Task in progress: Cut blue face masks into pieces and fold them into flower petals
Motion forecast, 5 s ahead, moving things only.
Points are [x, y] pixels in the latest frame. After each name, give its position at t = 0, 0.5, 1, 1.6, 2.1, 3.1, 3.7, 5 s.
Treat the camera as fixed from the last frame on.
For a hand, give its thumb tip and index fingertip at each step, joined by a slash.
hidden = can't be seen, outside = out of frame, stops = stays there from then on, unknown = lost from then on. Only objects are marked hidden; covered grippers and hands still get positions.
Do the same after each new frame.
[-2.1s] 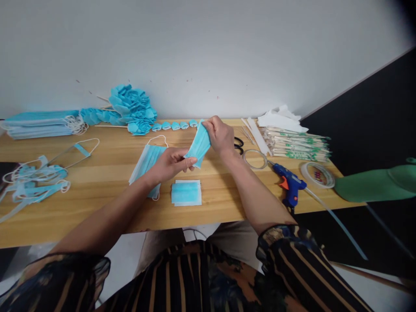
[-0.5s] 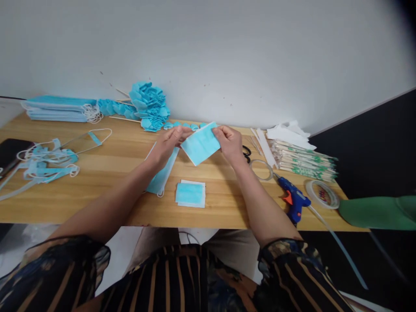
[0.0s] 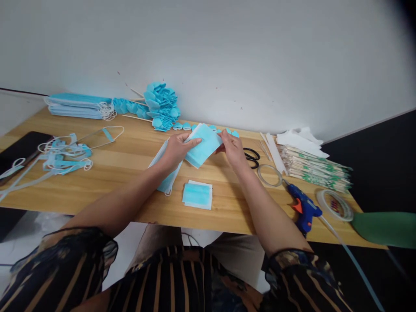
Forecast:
blue mask fabric piece: [203, 145] [208, 138] [223, 131] [193, 137] [200, 142] [202, 142] stops
white mask fabric layer: hidden [184, 144] [195, 143] [200, 164] stops
left hand: [204, 139]/[199, 143] [185, 120]/[173, 138] [192, 125]/[188, 135] [196, 130]/[199, 136] [199, 134]/[201, 137] [202, 138]/[206, 138] [201, 136]/[203, 135] [200, 136]/[198, 139]
right hand: [222, 130]/[212, 143] [219, 130]/[221, 141] [230, 125]/[230, 133] [201, 150]/[193, 151] [209, 139]/[207, 141] [211, 138]/[208, 140] [210, 136]/[210, 130] [209, 143]/[208, 128]

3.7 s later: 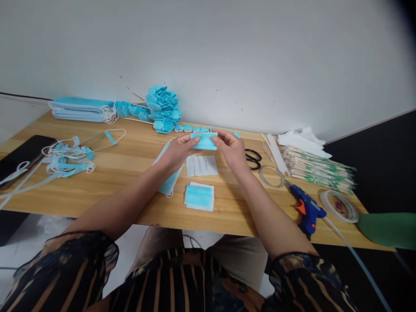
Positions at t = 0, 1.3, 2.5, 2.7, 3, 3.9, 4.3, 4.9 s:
left hand: [203, 137]/[205, 137] [202, 138]/[199, 140] [206, 140]/[198, 145] [203, 137]/[194, 142] [202, 136]/[193, 142] [205, 140]/[200, 143] stops
right hand: [212, 137]/[211, 132] [210, 144]/[209, 129] [207, 146]/[205, 129] [211, 144]/[208, 127] [212, 141]/[209, 128] [210, 140]/[215, 145] [207, 142]/[209, 140] [207, 140]/[211, 144]

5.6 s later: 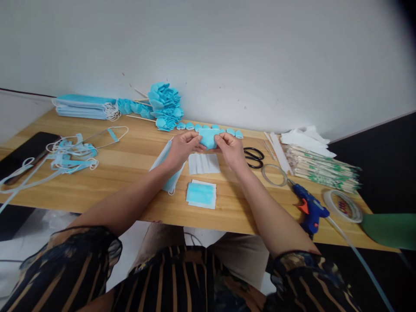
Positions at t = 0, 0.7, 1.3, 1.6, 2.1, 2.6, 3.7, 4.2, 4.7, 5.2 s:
blue mask fabric piece: [208, 138] [208, 141] [207, 140] [206, 141] [201, 137] [193, 130] [189, 127] [196, 131] stops
black-handled scissors: [249, 156] [249, 156] [249, 156] [249, 156] [249, 156] [241, 153] [222, 151] stops
left hand: [205, 136]/[202, 138] [206, 137]/[202, 140] [206, 138]/[201, 140] [211, 143]/[205, 143] [205, 136]/[197, 140] [199, 126]/[193, 131] [191, 122]/[191, 130] [199, 128]/[195, 133] [197, 129]/[193, 134] [196, 129]/[193, 131]
right hand: [213, 134]/[217, 144] [209, 138]/[213, 146] [209, 138]/[218, 149] [208, 139]/[218, 150] [235, 135]/[231, 138] [247, 154]/[241, 144] [220, 146]/[201, 156] [220, 145]/[199, 154] [225, 141]/[204, 150] [222, 144]/[204, 149]

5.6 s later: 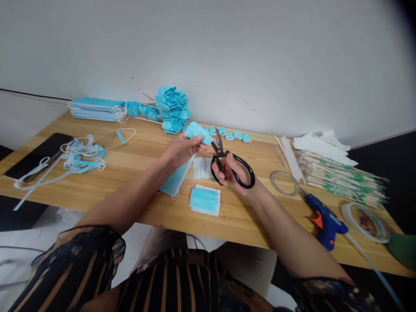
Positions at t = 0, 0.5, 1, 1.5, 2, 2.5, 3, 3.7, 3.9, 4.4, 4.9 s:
right hand: [228, 151]/[207, 155] [228, 153]/[203, 160] [230, 152]/[202, 159] [231, 151]/[201, 157] [232, 152]/[206, 161] [230, 150]/[203, 159] [228, 152]/[203, 161] [232, 153]/[202, 161] [231, 154]/[202, 163] [224, 154]/[214, 161] [227, 153]/[215, 163]

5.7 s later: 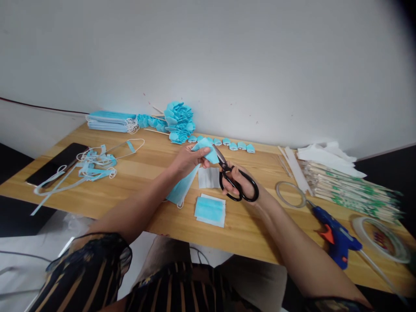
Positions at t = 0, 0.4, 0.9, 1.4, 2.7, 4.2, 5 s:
blue mask fabric piece: [207, 148] [209, 151] [209, 150] [207, 150] [209, 154] stops
black-handled scissors: [231, 175] [232, 174] [233, 175] [232, 175] [231, 175] [231, 175] [256, 164]
left hand: [212, 148]/[207, 153] [215, 153]/[210, 157] [214, 151]/[210, 156] [214, 152]/[211, 155] [216, 154]/[213, 158] stops
right hand: [233, 164]/[219, 173] [237, 166]/[214, 171] [232, 164]/[217, 165] [230, 164]/[217, 163] [231, 165]/[215, 162] [231, 163]/[218, 165] [254, 169]/[254, 160]

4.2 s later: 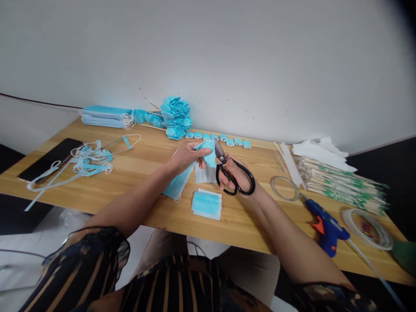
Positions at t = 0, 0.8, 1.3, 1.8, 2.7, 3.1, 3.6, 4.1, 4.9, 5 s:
blue mask fabric piece: [207, 153] [207, 150] [206, 148] [209, 149] [216, 152] [218, 157] [219, 156] [219, 156] [222, 160] [222, 161]
black-handled scissors: [228, 169] [253, 160] [243, 162] [243, 172] [253, 172] stops
left hand: [214, 151]/[207, 156] [215, 150]/[206, 154] [215, 147]/[206, 153] [218, 147]/[208, 153] [219, 152]/[208, 156] [223, 155]/[208, 162] [223, 159]/[209, 164] [222, 157]/[208, 165] [223, 165]/[209, 169] [223, 164]/[209, 169]
right hand: [228, 158]/[215, 160] [251, 165]/[251, 157] [237, 170]/[241, 160] [237, 164]/[236, 157] [217, 151]/[220, 157] [222, 148]/[228, 162] [225, 146]/[231, 161] [225, 146]/[230, 161] [219, 150]/[221, 157] [219, 150]/[221, 157]

